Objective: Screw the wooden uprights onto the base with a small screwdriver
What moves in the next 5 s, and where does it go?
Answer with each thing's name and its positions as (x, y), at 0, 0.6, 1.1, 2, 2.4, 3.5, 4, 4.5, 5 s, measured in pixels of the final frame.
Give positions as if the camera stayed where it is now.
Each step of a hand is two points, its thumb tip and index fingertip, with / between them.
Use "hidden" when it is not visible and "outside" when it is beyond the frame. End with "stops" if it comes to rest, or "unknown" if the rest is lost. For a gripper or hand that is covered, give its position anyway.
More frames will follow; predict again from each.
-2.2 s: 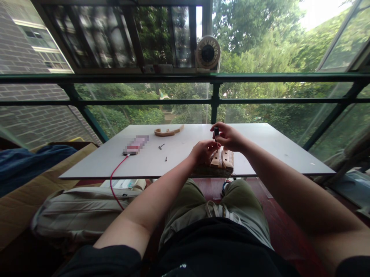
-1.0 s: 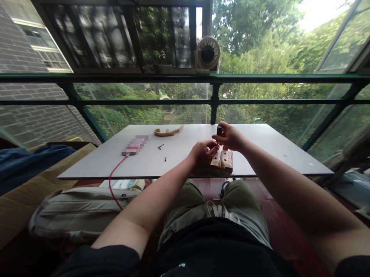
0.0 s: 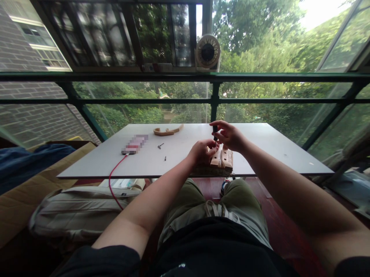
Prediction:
right hand: (216, 136)/(211, 127) (214, 136)/(213, 128) (214, 137)/(213, 124) (217, 134)/(211, 127) (217, 137)/(213, 126) (216, 137)/(215, 131) (214, 138)/(217, 134) (213, 139)/(217, 135) (216, 137)/(215, 131)

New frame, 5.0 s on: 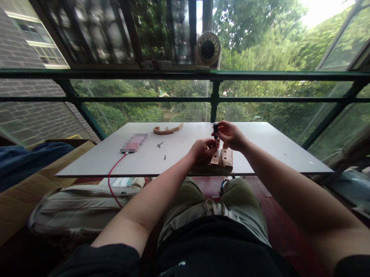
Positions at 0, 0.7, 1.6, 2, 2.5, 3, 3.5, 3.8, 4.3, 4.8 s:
left hand: (217, 148)/(219, 148) (212, 147)/(218, 148) (219, 152)/(218, 151) (216, 150)/(219, 150) (216, 150)/(219, 149) (216, 148)/(218, 149) (219, 145)/(219, 146) (218, 146)/(219, 148) (215, 144)/(217, 146) (213, 142)/(215, 138)
right hand: (216, 135)/(215, 129) (214, 136)/(216, 132) (214, 137)/(216, 133) (215, 136)/(217, 133) (216, 133)/(219, 132) (216, 134)/(220, 133) (214, 140)/(216, 138) (218, 140)/(215, 137) (216, 139)/(218, 137) (214, 140)/(220, 137)

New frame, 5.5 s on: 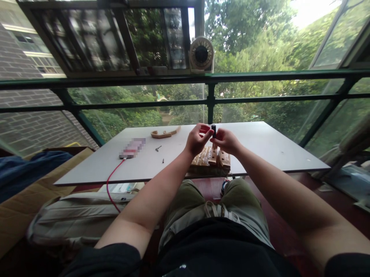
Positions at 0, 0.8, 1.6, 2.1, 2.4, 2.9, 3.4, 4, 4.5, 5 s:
left hand: (213, 131)/(210, 130) (214, 132)/(215, 125) (210, 140)/(211, 136) (215, 144)/(211, 139) (216, 143)/(212, 139) (215, 143)/(211, 140) (217, 147)/(213, 148) (217, 147)/(216, 147) stops

